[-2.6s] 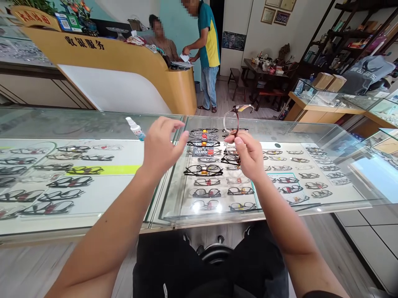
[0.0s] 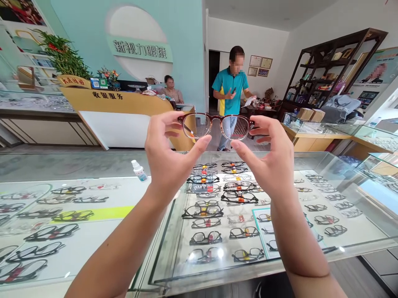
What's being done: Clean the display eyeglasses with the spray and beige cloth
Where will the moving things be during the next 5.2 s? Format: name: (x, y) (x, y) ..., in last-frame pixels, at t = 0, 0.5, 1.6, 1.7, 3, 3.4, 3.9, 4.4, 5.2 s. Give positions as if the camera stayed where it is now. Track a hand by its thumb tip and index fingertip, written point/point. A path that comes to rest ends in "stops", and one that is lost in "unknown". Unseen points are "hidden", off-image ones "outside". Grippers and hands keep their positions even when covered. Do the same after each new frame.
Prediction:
tortoiseshell round eyeglasses: (216, 126) (220, 123) (212, 117) (209, 117) (215, 121) (216, 122) stops
left hand: (210, 137)/(185, 116) (206, 136)/(190, 112) (196, 131)/(180, 111) (194, 132)/(178, 110) (205, 136)/(181, 117) (205, 137)/(182, 116) (205, 136)/(182, 115) (205, 135)/(185, 116) (205, 134)/(188, 119)
right hand: (233, 143)/(248, 120) (235, 136)/(248, 120) (243, 135)/(244, 114) (241, 136)/(242, 115) (236, 135)/(244, 119) (235, 135)/(246, 121) (234, 136)/(247, 121) (236, 135)/(248, 119) (238, 134)/(250, 119)

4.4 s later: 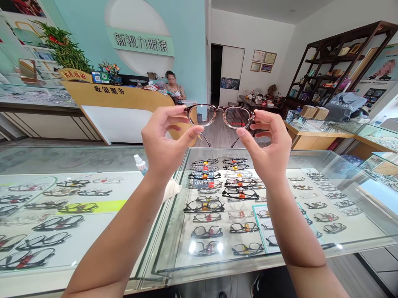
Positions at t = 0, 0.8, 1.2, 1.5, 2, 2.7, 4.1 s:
tortoiseshell round eyeglasses: (220, 115) (221, 116) (219, 117) (218, 118) (218, 118) (208, 113) (214, 122)
left hand: (207, 130)/(187, 111) (207, 129)/(190, 114) (208, 132)/(187, 111) (211, 136)/(187, 111) (212, 135)/(187, 111) (204, 131)/(177, 103) (208, 135)/(183, 109)
right hand: (239, 131)/(252, 114) (241, 129)/(253, 115) (240, 131)/(247, 118) (238, 132)/(245, 119) (238, 132)/(244, 118) (231, 139)/(240, 108) (248, 125)/(247, 121)

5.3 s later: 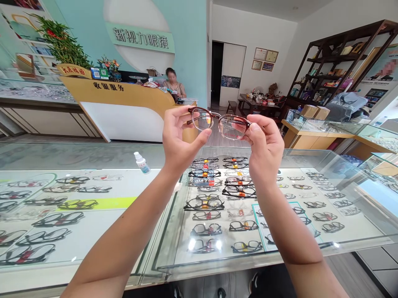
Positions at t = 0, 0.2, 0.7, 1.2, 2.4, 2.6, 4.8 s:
tortoiseshell round eyeglasses: (218, 123) (220, 123) (212, 121) (224, 134) (220, 126) (219, 122) (204, 193)
left hand: (211, 135)/(190, 110) (213, 135)/(191, 110) (210, 132)/(183, 103) (221, 144)/(209, 108) (223, 138)/(221, 141) (219, 134)/(217, 135) (203, 183)/(206, 182)
right hand: (251, 124)/(249, 119) (252, 123)/(249, 120) (245, 125)/(239, 119) (232, 138)/(229, 139) (224, 137)/(219, 135) (219, 141)/(213, 135) unknown

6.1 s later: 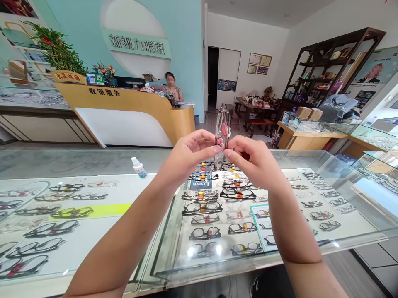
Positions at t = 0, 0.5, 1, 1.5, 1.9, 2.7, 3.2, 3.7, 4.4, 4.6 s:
clear gray eyeglasses with red tag: (221, 139) (223, 136) (217, 132) (208, 136) (222, 130) (189, 114) (213, 127) (217, 136) (238, 158) (238, 157)
left hand: (223, 149)/(218, 144) (221, 148)/(216, 143) (214, 143)/(209, 138) (196, 143)/(194, 141) (214, 144)/(210, 142) (199, 124)/(195, 126) (216, 139)/(212, 134) (217, 145)/(201, 138) (152, 163)/(131, 159) (149, 162)/(143, 162)
right hand: (223, 152)/(232, 160) (225, 151)/(232, 160) (235, 141)/(237, 147) (251, 137)/(252, 141) (235, 136)/(241, 140) (234, 137)/(237, 141) (213, 152)/(217, 135) (210, 160)/(206, 150) (230, 163)/(229, 154) (230, 163)/(229, 154)

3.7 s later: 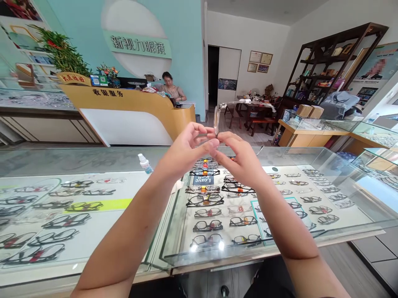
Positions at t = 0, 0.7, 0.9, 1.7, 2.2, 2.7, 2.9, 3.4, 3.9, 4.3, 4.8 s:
clear gray eyeglasses with red tag: (217, 128) (239, 150) (238, 150) (220, 160) (208, 172) (212, 168) (216, 166) stops
small white spray bottle: (146, 164) (144, 162) (144, 164) (181, 173) (192, 175) (195, 175) (200, 179) (180, 168) (158, 167) (143, 166) (143, 166)
left hand: (217, 138)/(203, 133) (156, 159)/(136, 155) (153, 158)/(147, 159) (167, 149)/(182, 179) (194, 158)/(197, 179) (198, 162)/(200, 181) (207, 168)/(200, 188) (181, 152)/(186, 167) unknown
right hand: (211, 152)/(208, 144) (230, 158)/(229, 149) (230, 158)/(229, 150) (215, 170)/(211, 169) (208, 177)/(200, 184) (214, 170)/(205, 176) (219, 165)/(209, 170) stops

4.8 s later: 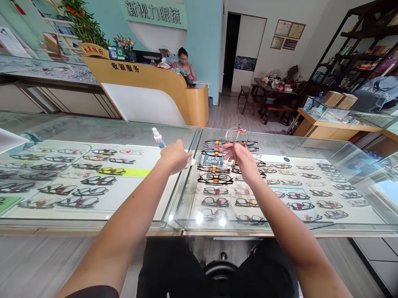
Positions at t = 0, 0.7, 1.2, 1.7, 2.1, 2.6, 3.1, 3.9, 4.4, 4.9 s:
clear gray eyeglasses with red tag: (231, 144) (230, 144) (231, 145) (231, 145) (229, 145) (226, 149) (221, 151) (221, 152) stops
beige cleaning cloth: (187, 162) (184, 162) (190, 157) (197, 152) hidden (214, 138) (218, 143) (222, 143) stops
right hand: (235, 144)/(224, 148) (234, 145)/(223, 149) (234, 145)/(223, 149) (233, 146)/(222, 150) (232, 146)/(221, 152) (226, 151)/(215, 158) (221, 154)/(213, 164) (219, 155)/(212, 165) (217, 157)/(210, 166) (216, 159)/(209, 167)

